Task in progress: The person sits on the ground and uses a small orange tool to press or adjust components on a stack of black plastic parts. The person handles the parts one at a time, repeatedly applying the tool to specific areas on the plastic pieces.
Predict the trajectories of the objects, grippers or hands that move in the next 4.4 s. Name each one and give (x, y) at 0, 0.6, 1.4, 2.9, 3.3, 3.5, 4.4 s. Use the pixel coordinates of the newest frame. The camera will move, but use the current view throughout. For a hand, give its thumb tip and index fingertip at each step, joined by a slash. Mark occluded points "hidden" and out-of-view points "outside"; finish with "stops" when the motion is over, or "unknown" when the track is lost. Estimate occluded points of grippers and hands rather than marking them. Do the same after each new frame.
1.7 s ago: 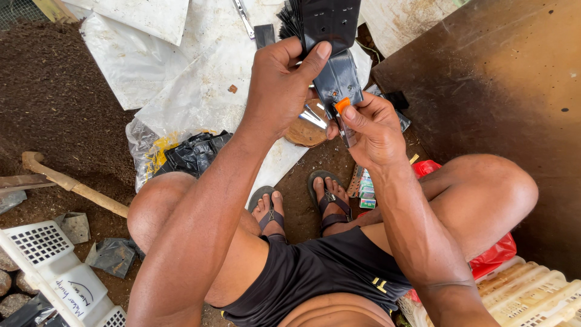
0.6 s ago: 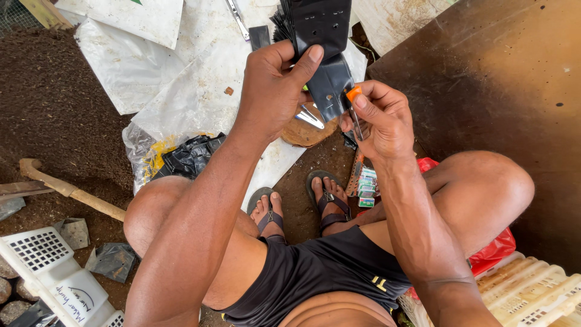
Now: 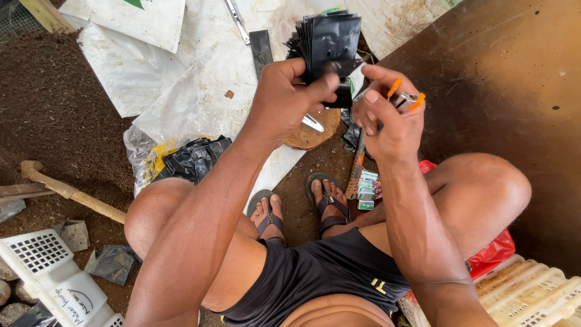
stack of black plastic bags: (327, 53) (320, 49) (303, 34) (316, 44) (316, 44) (316, 46) (321, 47)
small orange-tipped metal stapler: (403, 100) (390, 104) (333, 118) (343, 113) (353, 110) (349, 110) (394, 98)
left hand: (333, 80)/(331, 77) (324, 61)/(324, 75) (302, 38)/(308, 47) (317, 55)/(322, 67) (313, 53)/(318, 63) (315, 54)/(318, 66) (322, 88)/(326, 68)
right hand: (366, 96)/(369, 78) (359, 88)/(360, 96) (341, 109)/(330, 99) (351, 103)/(336, 100) (363, 98)/(348, 92) (358, 100)/(345, 96) (366, 95)/(365, 99)

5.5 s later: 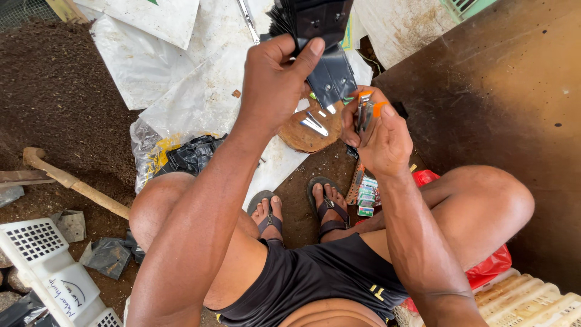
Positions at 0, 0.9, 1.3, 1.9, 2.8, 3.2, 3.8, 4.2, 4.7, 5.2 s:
stack of black plastic bags: (320, 36) (331, 50) (329, 52) (334, 53) (334, 54) (336, 54) (334, 54) (340, 58) (329, 60) (325, 45)
small orange-tipped metal stapler: (367, 111) (341, 124) (347, 120) (344, 125) (361, 117) (363, 116) (380, 110) (411, 106) (399, 103) (391, 106)
left hand: (319, 46)/(323, 58) (332, 59)/(320, 86) (329, 58)/(322, 81) (336, 64)/(318, 92) (335, 65)/(334, 80) (336, 67)/(333, 83) (334, 66)/(331, 82) (342, 99)/(344, 82) (332, 69)/(330, 84) (325, 55)/(321, 75)
right hand: (380, 108)/(353, 98) (352, 111)/(336, 111) (365, 107)/(345, 113) (352, 112)/(338, 111) (373, 104)/(357, 100) (374, 104)/(357, 101) (384, 105)/(365, 97) (379, 102)/(375, 95) (364, 99)/(366, 104) (365, 104)/(362, 111)

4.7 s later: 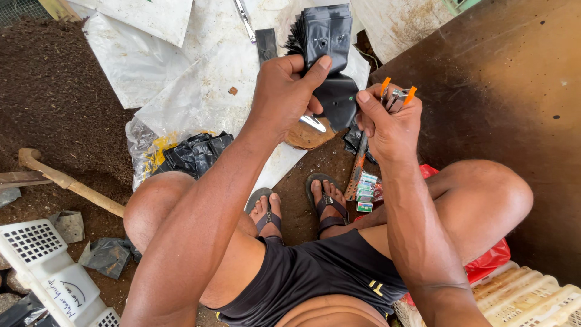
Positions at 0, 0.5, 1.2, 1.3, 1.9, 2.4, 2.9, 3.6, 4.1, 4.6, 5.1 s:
stack of black plastic bags: (325, 55) (320, 39) (322, 47) (310, 41) (307, 36) (321, 42) (324, 45) (325, 44) (322, 45) (321, 46) (328, 47)
small orange-tipped metal stapler: (396, 97) (388, 100) (387, 99) (405, 96) (344, 114) (344, 119) (343, 120) (344, 119) (356, 113) (372, 109) (411, 96)
left hand: (328, 63)/(326, 79) (320, 49)/(317, 70) (324, 52)/(324, 65) (308, 40)/(314, 47) (298, 29)/(307, 39) (321, 44)/(326, 49) (324, 49)/(329, 52) (324, 50)/(332, 51) (321, 49)/(326, 53) (320, 54)/(326, 60) (329, 67)/(331, 69)
right hand: (361, 94)/(363, 99) (362, 99)/(359, 106) (355, 107)/(358, 88) (367, 100)/(371, 80) (366, 104)/(342, 102) (356, 110)/(334, 96) (356, 112)/(336, 108) (353, 111)/(337, 106) (368, 101)/(350, 107) (380, 103)/(357, 98) (367, 97)/(374, 80)

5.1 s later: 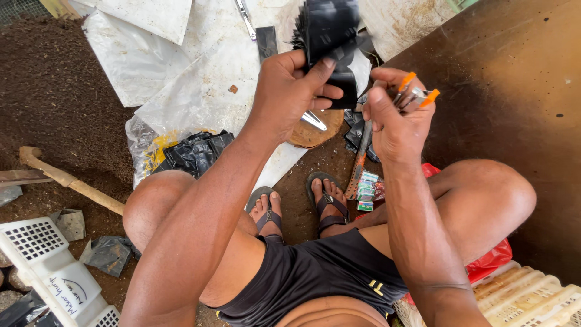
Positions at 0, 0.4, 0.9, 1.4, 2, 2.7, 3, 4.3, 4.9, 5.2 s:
stack of black plastic bags: (330, 44) (322, 51) (322, 64) (314, 49) (290, 29) (308, 38) (308, 42) (310, 46) (330, 53) (326, 47)
small orange-tipped metal stapler: (414, 94) (386, 96) (389, 94) (371, 101) (328, 117) (329, 118) (327, 119) (345, 111) (397, 93) (380, 96)
left hand: (331, 64)/(333, 67) (321, 56)/(322, 70) (327, 75)/(327, 86) (315, 59)/(317, 70) (291, 34)/(297, 46) (311, 49)/(315, 51) (312, 50)/(317, 52) (312, 55)/(316, 58) (328, 90)/(332, 82) (325, 62)/(328, 79)
right hand: (369, 96)/(376, 77) (353, 96)/(357, 99) (358, 100)/(360, 106) (344, 107)/(346, 111) (338, 104)/(324, 99) (338, 105)/(323, 99) (335, 106)/(325, 103) (352, 94)/(344, 100) (368, 91)/(364, 80) (340, 104)/(357, 92)

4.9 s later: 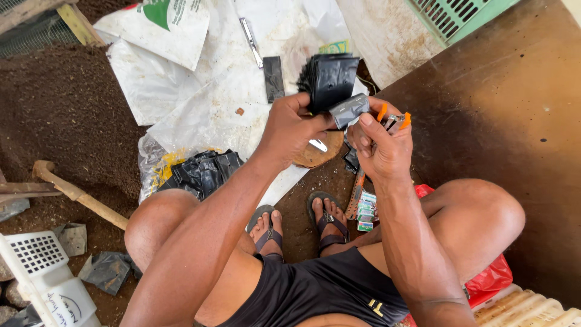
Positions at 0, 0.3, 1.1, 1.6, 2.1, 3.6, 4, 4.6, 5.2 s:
stack of black plastic bags: (330, 84) (327, 79) (329, 87) (306, 57) (315, 67) (318, 75) (321, 77) (321, 76) (328, 80)
small orange-tipped metal stapler: (392, 121) (376, 123) (388, 125) (349, 131) (336, 142) (351, 135) (349, 135) (369, 129) (389, 124)
left hand: (329, 116)/(332, 108) (327, 92)/(329, 106) (331, 97)/(322, 117) (308, 70)/(313, 76) (319, 79)/(319, 92) (321, 85)/(322, 96) (324, 87)/(324, 99) (322, 88)/(324, 96) (327, 95)/(332, 105)
right hand: (366, 118)/(361, 108) (340, 129)/(356, 118) (359, 117)/(360, 125) (364, 124)/(344, 116) (343, 132)/(332, 129) (359, 122)/(345, 119) (357, 123)/(347, 121) (364, 125)/(349, 117) (352, 123)/(362, 112)

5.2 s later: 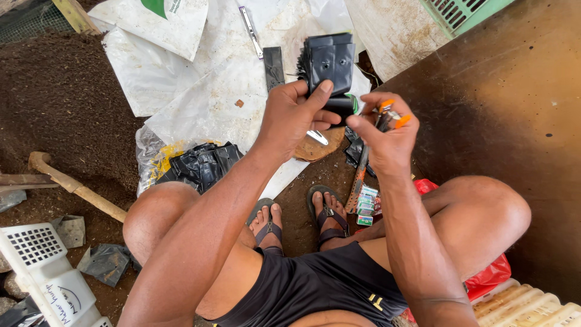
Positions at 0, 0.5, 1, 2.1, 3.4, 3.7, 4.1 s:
stack of black plastic bags: (329, 71) (328, 76) (325, 73) (309, 57) (320, 62) stops
small orange-tipped metal stapler: (390, 116) (380, 115) (377, 119) (338, 137) (338, 135) (349, 130) (347, 131)
left hand: (327, 86)/(332, 97) (327, 85)/(329, 99) (325, 80)/(324, 98) (310, 64)/(314, 74) (318, 75)/(324, 83) (314, 73)/(317, 83) (314, 73)/(317, 86)
right hand: (353, 115)/(363, 104) (355, 109)/(355, 116) (344, 124)/(351, 119) (351, 123)/(329, 117) (347, 119)/(334, 116) (361, 114)/(346, 112) (356, 115)/(346, 115)

